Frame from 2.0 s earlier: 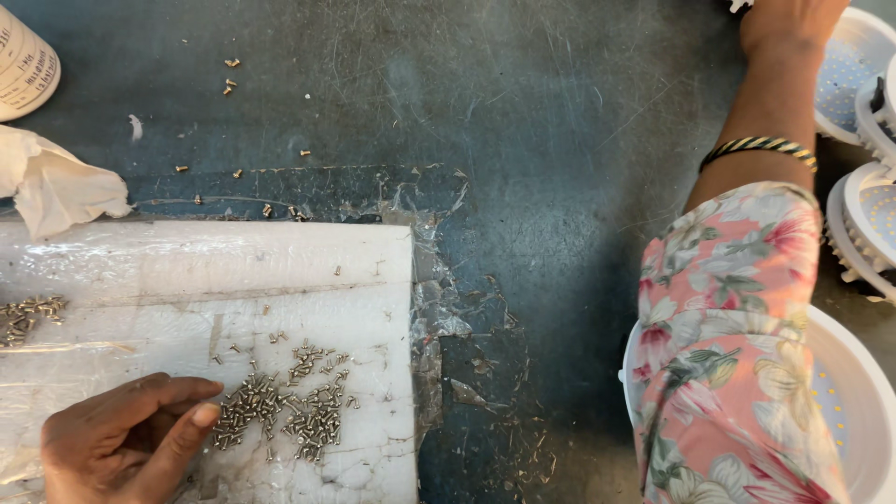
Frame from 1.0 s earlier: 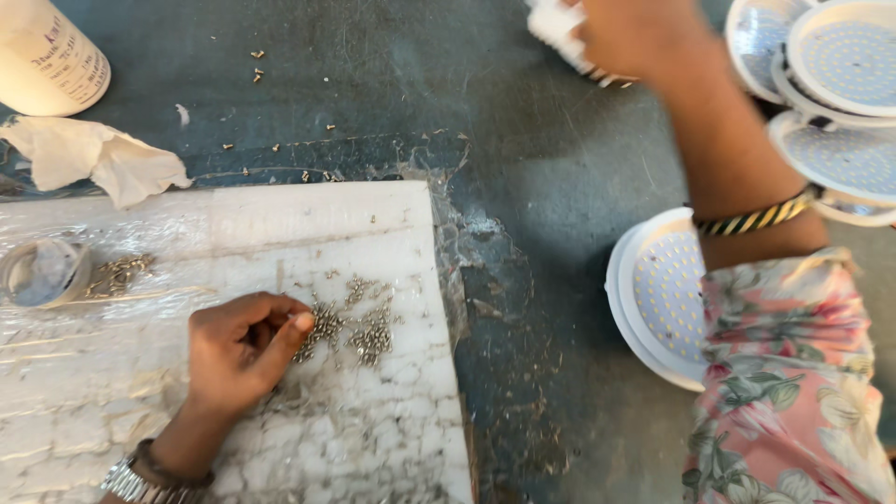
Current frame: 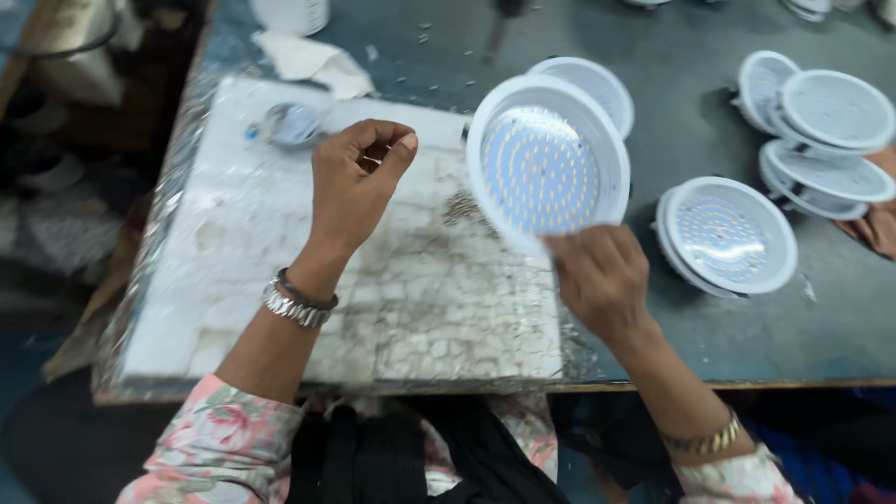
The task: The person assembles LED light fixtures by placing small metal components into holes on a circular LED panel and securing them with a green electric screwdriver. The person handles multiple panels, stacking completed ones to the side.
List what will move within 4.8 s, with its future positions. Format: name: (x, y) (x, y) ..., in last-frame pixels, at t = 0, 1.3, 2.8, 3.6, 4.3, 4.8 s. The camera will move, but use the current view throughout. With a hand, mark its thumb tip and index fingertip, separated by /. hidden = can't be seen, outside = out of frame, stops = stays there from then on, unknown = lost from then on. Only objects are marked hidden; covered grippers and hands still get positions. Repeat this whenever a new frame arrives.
round white LED light fixture: (547, 165) (393, 273) (411, 297) stops
left hand: (409, 145)/(407, 143) (812, 370)/(801, 368) (111, 234)/(117, 247) outside (108, 399)/(96, 384) (115, 376)/(120, 356)
right hand: (557, 248)/(549, 240) (442, 350)/(422, 334) (597, 273)/(605, 259) (526, 253)/(520, 242) (433, 302)/(430, 297) (219, 480)/(207, 484)

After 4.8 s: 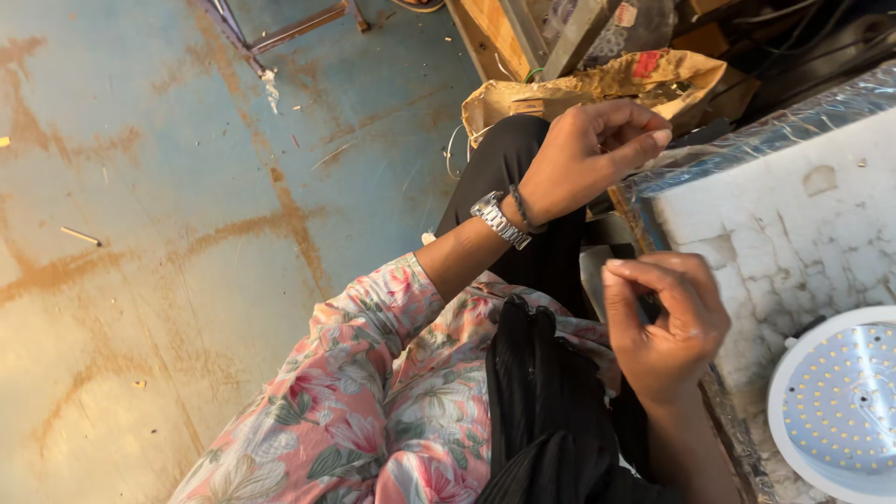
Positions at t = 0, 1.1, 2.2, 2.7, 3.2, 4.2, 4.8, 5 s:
round white LED light fixture: (861, 403) (861, 403) (861, 403) (861, 403) (861, 403) (807, 336) (793, 326) (793, 342)
left hand: (662, 137)/(663, 128) (719, 380)/(760, 326) (713, 375)/(757, 327) (708, 381)/(761, 322) (708, 380)/(761, 326) (694, 369)/(759, 323) (727, 376)/(785, 316) (893, 336)/outside
right hand: (612, 265)/(620, 262) (751, 379)/(794, 372) (763, 375)/(791, 371) (769, 377)/(791, 371) (761, 383)/(793, 373) (845, 430)/(858, 403) (824, 438)/(848, 447) (828, 446)/(852, 464)

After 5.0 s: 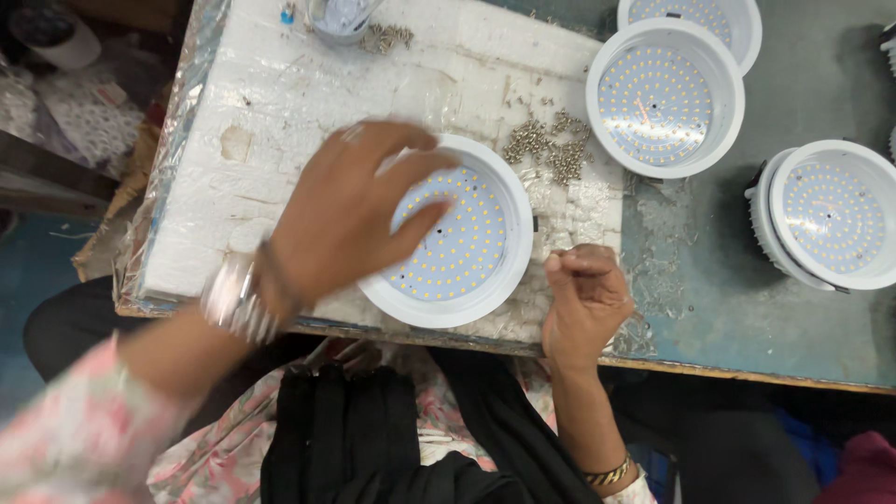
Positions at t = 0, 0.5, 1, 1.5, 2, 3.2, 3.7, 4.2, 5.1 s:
left hand: (445, 208)/(450, 162) (500, 143)/(518, 124) (510, 150)/(525, 128) (503, 160)/(540, 144) (547, 121)/(563, 124) (597, 127)/(598, 134) (441, 219)/(450, 217) (459, 209)/(454, 205) (447, 237)/(435, 235)
right hand: (548, 264)/(565, 263) (561, 261)/(575, 258) (557, 265)/(570, 260) (552, 261)/(560, 259) (551, 262)/(559, 259) (751, 104)/(769, 111) unknown

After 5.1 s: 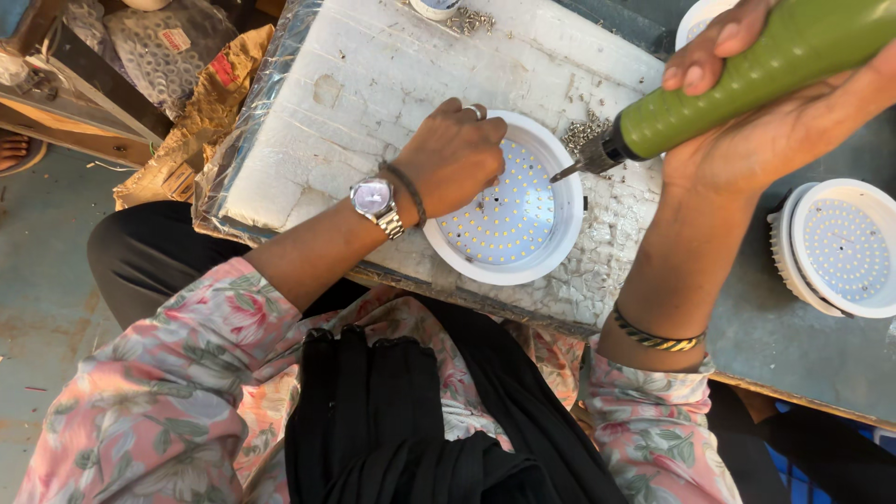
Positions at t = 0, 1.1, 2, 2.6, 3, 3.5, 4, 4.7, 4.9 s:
green electric screwdriver: (742, 84) (721, 90) (696, 53) (690, 52) (717, 107) (676, 124) (706, 200) (685, 173) (685, 178)
left hand: (491, 180)/(479, 177) (515, 191)/(508, 182) (517, 198)/(528, 161) (521, 199)/(528, 158) (467, 193)/(473, 195) (482, 202)/(477, 198) (517, 249)/(503, 238) (523, 258)/(514, 233) (522, 261)/(515, 233)
right hand: outside/(759, 54) outside/(770, 8) (806, 46)/(693, 16) (800, 45)/(682, 19) outside/(758, 71) (866, 126)/(701, 105) outside/(756, 184) (824, 234)/(721, 118) (812, 230)/(714, 127)

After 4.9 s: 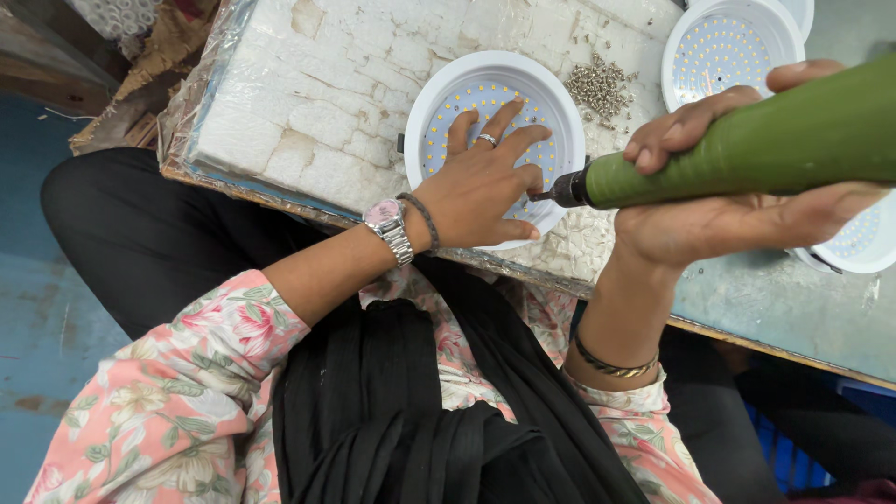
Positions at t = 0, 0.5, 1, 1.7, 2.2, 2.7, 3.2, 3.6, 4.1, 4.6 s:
green electric screwdriver: (728, 151) (745, 177) (728, 182) (730, 179) (727, 172) (730, 162) (730, 183) (727, 175) (731, 182) (716, 189)
left hand: (528, 233)/(522, 202) (530, 187)/(528, 173) (523, 226)/(503, 215) (525, 217)/(520, 206) (525, 217)/(523, 208) (505, 210)/(521, 205) (509, 219)/(520, 197) (496, 199)/(510, 186) (524, 206)/(521, 197) (516, 212)/(510, 206)
right hand: (873, 216)/(765, 94) outside/(782, 168) outside/(821, 104) outside/(794, 105) outside/(796, 100) (866, 224)/(769, 103) (858, 259)/(768, 121) outside/(814, 99) outside/(799, 159) outside/(769, 182)

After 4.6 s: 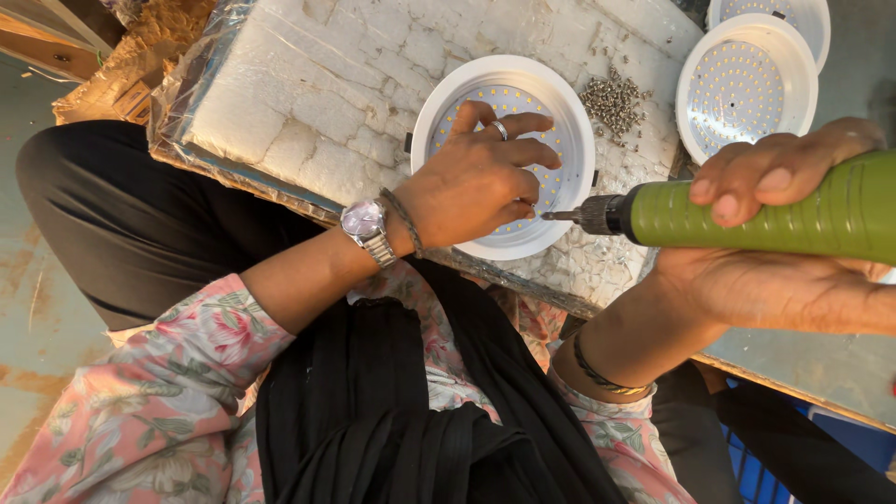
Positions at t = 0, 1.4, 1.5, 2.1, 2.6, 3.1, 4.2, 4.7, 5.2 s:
green electric screwdriver: (735, 213) (728, 180) (729, 182) (723, 186) (728, 198) (715, 198) (727, 164) (709, 109) (717, 95)
small metal screw: (538, 216) (529, 207) (528, 209) (530, 225) (532, 238) stops
left hand: (525, 215)/(519, 208) (508, 210)/(533, 202) (507, 212)/(532, 203) (509, 216)/(536, 200) (490, 193)/(513, 186) (478, 238)/(469, 233) (487, 184)/(475, 177) (484, 194)/(463, 180) (495, 174)/(475, 167)
right hand: outside/(790, 211) (874, 267)/(788, 118) (860, 265)/(784, 121) (858, 269)/(772, 127) outside/(809, 155) outside/(800, 170) outside/(808, 145) outside/(808, 72) outside

